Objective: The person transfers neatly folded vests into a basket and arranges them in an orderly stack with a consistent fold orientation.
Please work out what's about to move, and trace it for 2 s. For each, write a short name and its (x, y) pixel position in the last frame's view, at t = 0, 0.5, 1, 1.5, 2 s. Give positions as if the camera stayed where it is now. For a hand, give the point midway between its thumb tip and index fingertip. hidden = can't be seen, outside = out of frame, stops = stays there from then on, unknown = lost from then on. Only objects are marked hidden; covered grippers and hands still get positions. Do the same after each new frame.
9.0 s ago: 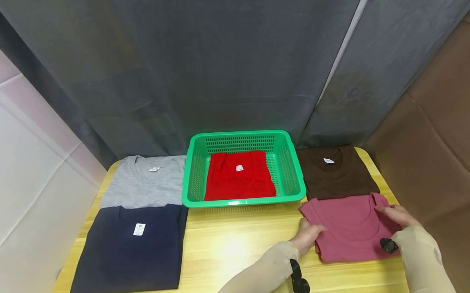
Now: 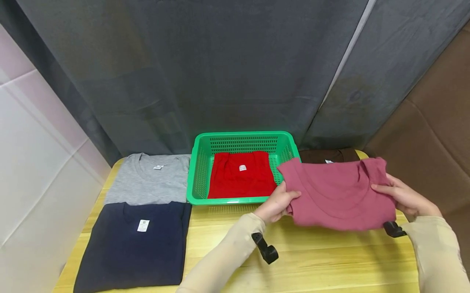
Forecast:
folded pink vest: (338, 195) (328, 190) (318, 188) (306, 186) (295, 184)
left hand: (289, 187) (279, 183) (270, 180) (257, 179) (247, 177)

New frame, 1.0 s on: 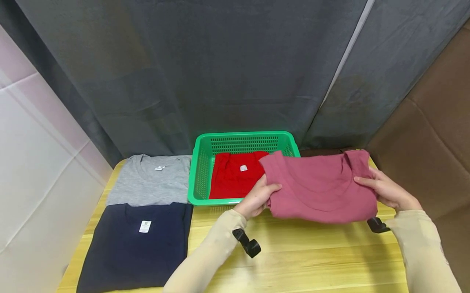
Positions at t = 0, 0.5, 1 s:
folded pink vest: (319, 188) (307, 186) (296, 184)
left hand: (271, 180) (258, 179) (248, 177)
right hand: (341, 174) (329, 172) (319, 169)

